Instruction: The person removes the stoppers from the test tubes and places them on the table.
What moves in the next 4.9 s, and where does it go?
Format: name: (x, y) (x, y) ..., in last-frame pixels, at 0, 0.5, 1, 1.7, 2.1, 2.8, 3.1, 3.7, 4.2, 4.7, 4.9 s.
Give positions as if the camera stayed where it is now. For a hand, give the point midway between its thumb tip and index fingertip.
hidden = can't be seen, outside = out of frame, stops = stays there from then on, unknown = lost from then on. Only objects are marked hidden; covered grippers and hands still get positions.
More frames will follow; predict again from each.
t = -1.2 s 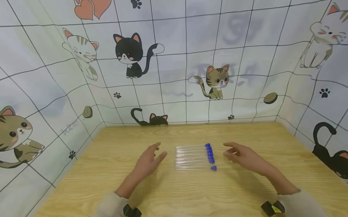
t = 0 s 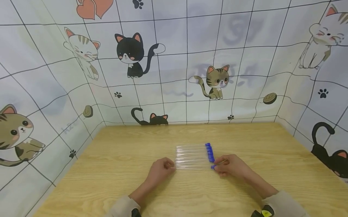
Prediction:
blue stopper: (214, 168) (214, 168) (213, 160) (213, 159) (213, 158) (214, 158) (213, 159) stops

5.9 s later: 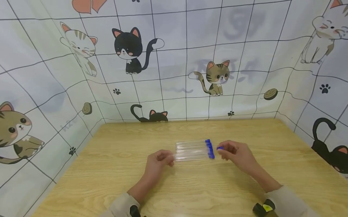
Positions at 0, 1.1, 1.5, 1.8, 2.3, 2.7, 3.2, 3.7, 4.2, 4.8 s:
clear test tube: (191, 154) (191, 162) (192, 167) (193, 169) stops
blue stopper: (220, 148) (221, 159) (221, 162) (221, 165) stops
left hand: (173, 155) (178, 163) (178, 165) (180, 167) (180, 171) (181, 171) (181, 171) (179, 165) (177, 160) (177, 161)
right hand: (223, 150) (223, 161) (224, 165) (223, 167) (223, 168) (223, 169) (222, 167) (224, 158) (220, 155) (218, 157)

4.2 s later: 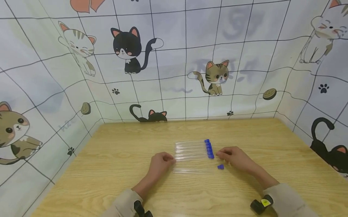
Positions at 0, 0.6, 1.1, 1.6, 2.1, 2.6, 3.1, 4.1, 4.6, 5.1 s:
clear test tube: (192, 159) (192, 159) (193, 159) (195, 154) (196, 151) (196, 152) (196, 152) (195, 153) stops
blue stopper: (211, 157) (211, 157) (213, 157) (216, 150) (216, 148) (216, 149) (216, 149) (215, 152) (216, 155) (217, 157)
left hand: (176, 160) (176, 161) (177, 161) (179, 156) (179, 153) (180, 154) stops

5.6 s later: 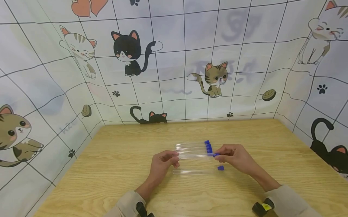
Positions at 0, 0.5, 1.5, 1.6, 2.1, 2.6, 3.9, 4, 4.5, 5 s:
blue stopper: (216, 155) (217, 152) (217, 153) (217, 153) (217, 152) (217, 150) (224, 146) (223, 147) (220, 155) (218, 160)
right hand: (218, 157) (218, 154) (218, 155) (218, 155) (218, 155) (219, 151) (226, 147) (226, 148) (222, 155) (220, 160)

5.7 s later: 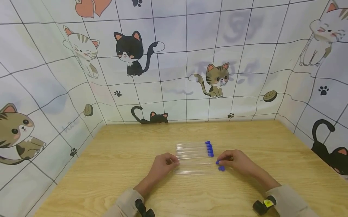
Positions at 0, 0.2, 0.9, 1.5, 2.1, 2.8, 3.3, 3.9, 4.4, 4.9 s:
clear test tube: (193, 157) (193, 157) (193, 157) (193, 157) (193, 157) (193, 157) (193, 156) (192, 150) stops
blue stopper: (211, 155) (211, 155) (211, 155) (211, 155) (211, 155) (211, 155) (211, 155) (212, 147) (215, 145) (214, 148)
left hand: (181, 163) (181, 164) (179, 161) (174, 158) (175, 158) (177, 158) (177, 157) (177, 151) (180, 152) (182, 153)
right hand: (221, 162) (221, 162) (221, 156) (219, 154) (217, 154) (218, 156) (219, 157) (217, 148) (217, 147) (214, 150)

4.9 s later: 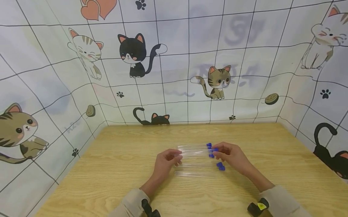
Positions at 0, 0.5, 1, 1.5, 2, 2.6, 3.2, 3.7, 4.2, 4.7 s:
blue stopper: (215, 149) (216, 148) (217, 148) (216, 149) (215, 154) (216, 159) (217, 153) (217, 150) stops
right hand: (215, 151) (216, 150) (216, 150) (216, 150) (216, 156) (218, 160) (218, 155) (218, 152) stops

